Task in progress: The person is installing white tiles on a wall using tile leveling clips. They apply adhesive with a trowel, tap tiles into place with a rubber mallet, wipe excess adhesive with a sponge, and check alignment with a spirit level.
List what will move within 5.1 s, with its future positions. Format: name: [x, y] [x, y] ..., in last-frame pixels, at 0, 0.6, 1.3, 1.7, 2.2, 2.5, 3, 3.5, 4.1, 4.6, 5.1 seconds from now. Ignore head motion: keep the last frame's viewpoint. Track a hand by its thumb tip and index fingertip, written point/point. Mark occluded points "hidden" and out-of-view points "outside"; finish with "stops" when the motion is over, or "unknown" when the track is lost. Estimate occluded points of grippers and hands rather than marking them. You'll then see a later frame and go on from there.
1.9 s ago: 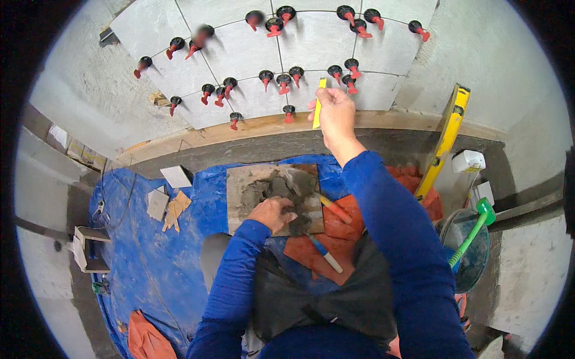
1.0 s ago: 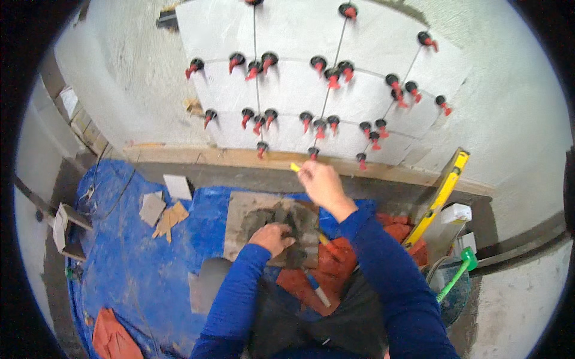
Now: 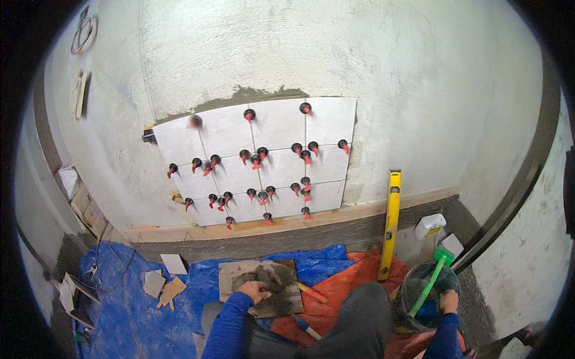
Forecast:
green rubber mallet: [432, 280] [432, 280] [432, 280] [432, 280] [432, 280] [436, 277] [433, 189] [337, 171] [328, 166] stops
left hand: [272, 295]/[267, 288] [265, 312]/[258, 306] [314, 299]/[309, 292] [329, 294]/[326, 289] [289, 278]/[287, 274] [282, 284]/[280, 281] [308, 171]/[310, 151] [289, 102]/[297, 91] [299, 124]/[291, 105] stops
right hand: [443, 294]/[446, 294] [412, 308]/[415, 308] [419, 296]/[423, 294] [459, 287]/[460, 290] [398, 247]/[398, 243] [432, 281]/[451, 274] [414, 215]/[423, 201] [334, 197]/[343, 182] [327, 191]/[336, 174] stops

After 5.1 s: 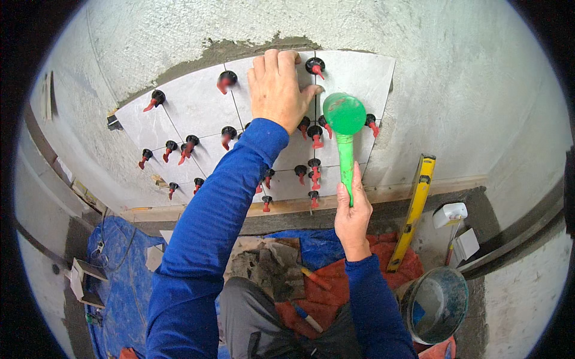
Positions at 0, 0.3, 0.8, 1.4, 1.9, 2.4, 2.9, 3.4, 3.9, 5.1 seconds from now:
green rubber mallet: [346, 153] [357, 155] [357, 161] [357, 159] [352, 155] [364, 159] [355, 150] [358, 149] [358, 150] [421, 167]
left hand: [313, 87]/[296, 58] [315, 88]/[295, 60] [319, 102]/[293, 72] [317, 100]/[293, 70] [315, 99]/[292, 70] [302, 99]/[287, 76] [278, 114]/[273, 99] [320, 98]/[293, 83] [320, 98]/[289, 80] [284, 205]/[274, 196]
right hand: [345, 184]/[359, 162] [346, 190]/[360, 168] [353, 195]/[369, 174] [351, 189]/[365, 168] [350, 185]/[364, 163] [357, 192]/[372, 171] [351, 185]/[365, 162] [354, 181]/[367, 159] [354, 182]/[370, 160] [406, 193]/[423, 178]

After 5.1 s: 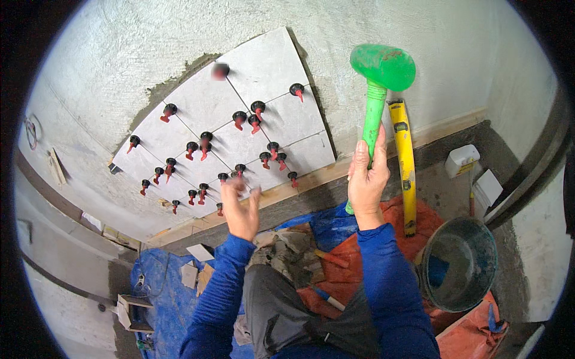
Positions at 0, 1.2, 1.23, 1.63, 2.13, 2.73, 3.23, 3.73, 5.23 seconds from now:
green rubber mallet: [374, 112] [358, 118] [357, 118] [379, 112] [404, 252] [485, 242] [480, 257] stops
left hand: [255, 191]/[243, 186] [234, 99]/[208, 107] [234, 99]/[208, 107] [230, 98]/[207, 104] [234, 248]/[235, 250] [246, 252]/[247, 253] [286, 241]/[284, 240] [467, 251]/[467, 242] [471, 261]/[469, 263]
right hand: [360, 144]/[378, 123] [346, 141]/[352, 123] [344, 141]/[350, 122] [368, 137]/[376, 119] [401, 271]/[414, 254] [458, 260]/[469, 244] [431, 264]/[434, 262] [461, 257]/[462, 255] [453, 261]/[465, 256]

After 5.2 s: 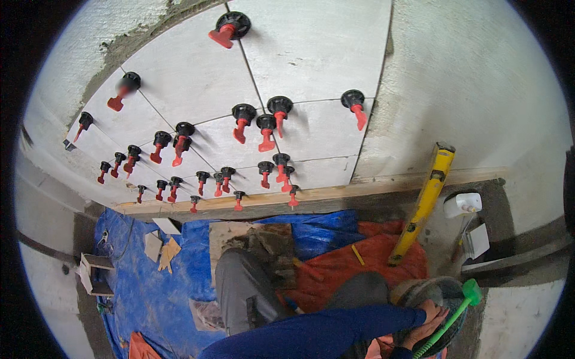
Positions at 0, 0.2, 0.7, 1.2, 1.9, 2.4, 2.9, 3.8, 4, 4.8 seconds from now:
blue sponge: hidden hidden [439, 269] [310, 175] [402, 172] [332, 211] [323, 165] [326, 223] [286, 232] [235, 209]
left hand: [440, 308]/[436, 307] [439, 315]/[432, 312] [430, 253]/[439, 260] [257, 239]/[284, 240] [257, 246]/[270, 250] [265, 244]/[275, 247] [271, 243]/[281, 245] [268, 242]/[280, 244] [254, 244]/[268, 243] [251, 248]/[269, 242]
right hand: [424, 305]/[436, 303] [424, 304]/[437, 302] [426, 289]/[450, 268] [312, 185]/[318, 169] [394, 168]/[409, 170] [333, 200]/[341, 194] [324, 165]/[333, 156] [318, 214]/[333, 201] [281, 227]/[299, 213] [243, 225]/[240, 195]

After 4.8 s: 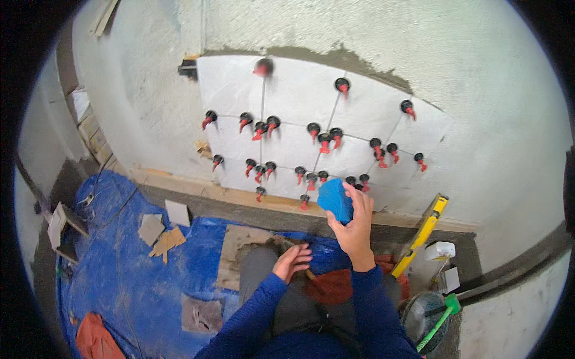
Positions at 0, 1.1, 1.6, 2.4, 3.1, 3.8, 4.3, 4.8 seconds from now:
blue sponge: [335, 200] [426, 144] [356, 141] [196, 101] [197, 166] [205, 166] [232, 139] [236, 147]
left hand: [295, 247]/[305, 247] [289, 245]/[294, 246] [367, 168]/[345, 132] [200, 125]/[196, 105] [200, 168]/[192, 165] [204, 165]/[186, 158] [240, 144]/[226, 133] [239, 153]/[233, 144]
right hand: [334, 214]/[346, 190] [429, 161]/[429, 138] [358, 211]/[378, 178] [405, 263]/[413, 251] [400, 274]/[406, 264] [399, 277]/[402, 268] [400, 275]/[404, 268] [398, 272]/[400, 265]

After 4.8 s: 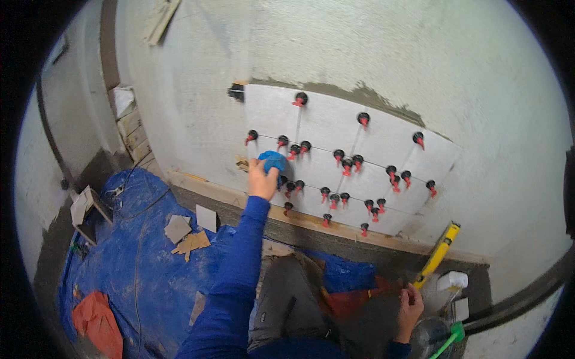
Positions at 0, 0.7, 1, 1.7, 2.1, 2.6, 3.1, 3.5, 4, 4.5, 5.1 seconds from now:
blue sponge: [271, 164] [344, 254] [361, 253] [422, 315] [353, 231] [341, 223] [356, 220] [440, 322] hidden hidden hidden
left hand: [273, 170]/[269, 161] [342, 271]/[337, 254] [354, 289]/[356, 268] [288, 266]/[293, 268] [282, 276]/[293, 277] [276, 273]/[287, 272] [277, 272]/[290, 272] [272, 270]/[285, 271] [282, 271]/[293, 273] [292, 277]/[297, 278] [393, 194]/[407, 163]
right hand: [406, 292]/[408, 286] [346, 281]/[363, 258] [357, 266]/[373, 249] [419, 318]/[431, 313] [349, 237]/[363, 229] [340, 227]/[347, 218] [355, 223]/[369, 213] [435, 323]/[446, 323] [403, 336]/[412, 332] [401, 337]/[401, 337] [415, 330]/[419, 332]

